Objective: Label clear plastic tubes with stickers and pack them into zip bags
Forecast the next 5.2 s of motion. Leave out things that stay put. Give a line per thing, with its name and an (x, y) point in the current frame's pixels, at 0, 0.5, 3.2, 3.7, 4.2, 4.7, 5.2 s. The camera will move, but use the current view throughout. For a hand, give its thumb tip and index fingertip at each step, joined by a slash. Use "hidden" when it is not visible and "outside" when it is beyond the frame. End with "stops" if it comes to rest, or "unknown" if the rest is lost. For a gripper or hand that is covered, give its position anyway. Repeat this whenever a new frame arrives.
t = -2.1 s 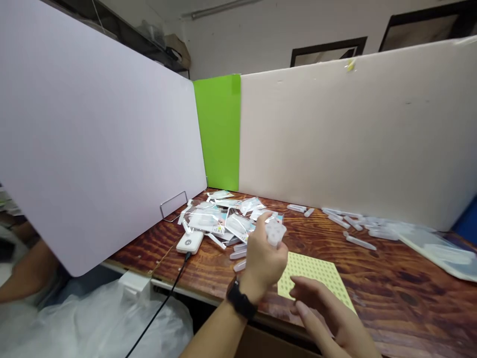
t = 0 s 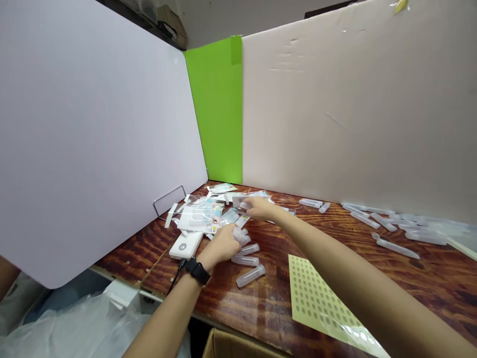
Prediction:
lilac divider board: (101, 139) (101, 139) hidden hidden (159, 110) (154, 93) (160, 119)
clear bag with colorful card: (242, 204) (251, 214) hidden hidden hidden hidden hidden
right hand: (240, 213)/(244, 211) (257, 288)/(241, 251) unknown

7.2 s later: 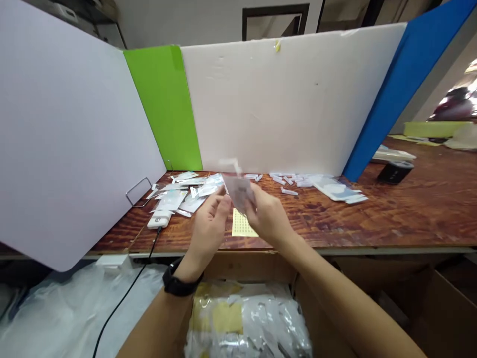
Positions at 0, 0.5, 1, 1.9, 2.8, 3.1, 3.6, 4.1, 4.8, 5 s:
yellow sticker sheet: (244, 223) (244, 223) (244, 223) (251, 220) (264, 182) (263, 181) (266, 184) stops
clear bag with printed card: (238, 191) (241, 238) (241, 242) (229, 247) (244, 243) (250, 247) (259, 255) (237, 264) (241, 253) (239, 256)
left hand: (230, 197)/(231, 197) (235, 212)/(235, 211) (234, 215)/(231, 213) (222, 219)/(218, 218) (240, 223)/(235, 221) (246, 226)/(243, 227) (251, 226)/(246, 225) (236, 228)/(239, 231) (239, 242)/(245, 230) (240, 240)/(244, 230)
right hand: (244, 202)/(238, 187) (251, 230)/(247, 209) (246, 237)/(242, 220) (248, 236)/(246, 232) (252, 196)/(256, 189) (254, 179)/(256, 173) unknown

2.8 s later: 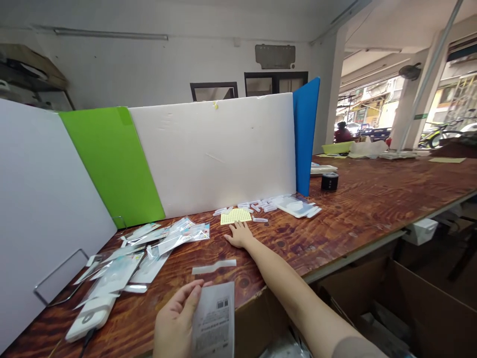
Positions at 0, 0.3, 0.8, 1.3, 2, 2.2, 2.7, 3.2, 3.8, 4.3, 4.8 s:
clear bag with printed card: (214, 316) (223, 319) (233, 329) (214, 353) (218, 336) (216, 344) (189, 354) (194, 350) (192, 345) (209, 352) (217, 353)
left hand: (206, 285)/(203, 281) (214, 286)/(214, 286) (220, 284)/(216, 283) (201, 295)/(206, 297) (208, 315)/(214, 292) (209, 312)/(214, 292) (171, 303)/(169, 306) (173, 300)/(171, 302) (173, 297)/(171, 299) (182, 305)/(184, 299) (179, 335)/(180, 329)
right hand: (225, 236)/(228, 227) (221, 218)/(222, 211) unknown

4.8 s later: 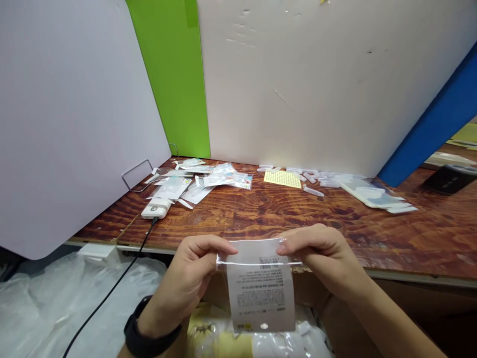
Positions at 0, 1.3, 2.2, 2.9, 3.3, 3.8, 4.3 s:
clear bag with printed card: (260, 285) (255, 289) (243, 268) (256, 194) stops
clear bag with printed card: (171, 189) (171, 189) (171, 189) (171, 189) (172, 194) (280, 265) (266, 259)
left hand: (230, 255)/(234, 253) (231, 252)/(228, 231) (236, 243)/(228, 227) (142, 205)/(150, 201) (163, 166)/(167, 168) (269, 205)/(269, 213) (263, 209)/(260, 210)
right hand: (292, 250)/(279, 256) (275, 243)/(267, 234) (260, 247)/(256, 246) (263, 227)/(257, 223) (269, 234)/(265, 210) (286, 248)/(284, 218) (273, 246)/(271, 225)

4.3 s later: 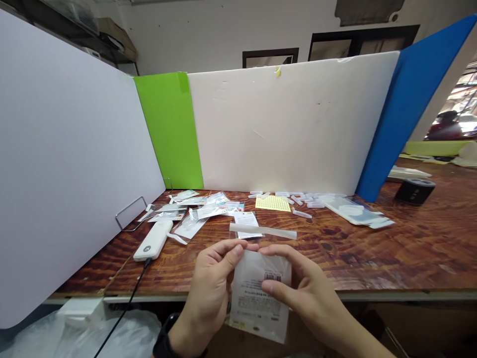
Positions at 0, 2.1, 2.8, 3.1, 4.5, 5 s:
clear bag with printed card: (259, 293) (239, 279) (259, 303) (266, 302) (282, 316) (276, 316)
left hand: (249, 244)/(248, 243) (227, 235)/(218, 237) (249, 253)/(246, 252) (251, 263)/(253, 251) (231, 286)/(245, 296) (258, 297)/(253, 297)

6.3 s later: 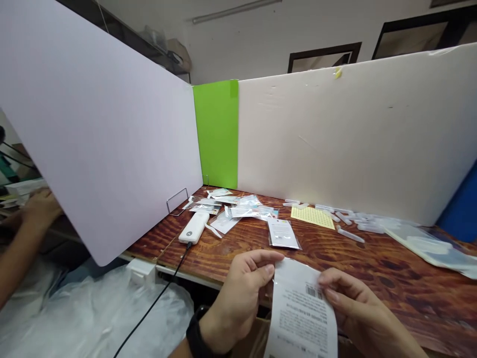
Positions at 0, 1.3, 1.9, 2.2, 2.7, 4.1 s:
clear bag with printed card: (302, 310) (341, 250) stops
clear bag with printed card: (224, 222) (245, 230) (304, 291) (294, 290) (259, 288) (272, 291)
left hand: (285, 266)/(282, 260) (229, 206)/(231, 216) (287, 233)/(295, 234) (278, 242)/(279, 241) (253, 239)/(252, 241) (265, 240)/(254, 241)
right hand: (327, 290)/(324, 289) (292, 323)/(282, 292) (311, 254)/(331, 217) (293, 256)/(285, 238) (270, 262)/(262, 252) (309, 328)/(297, 314)

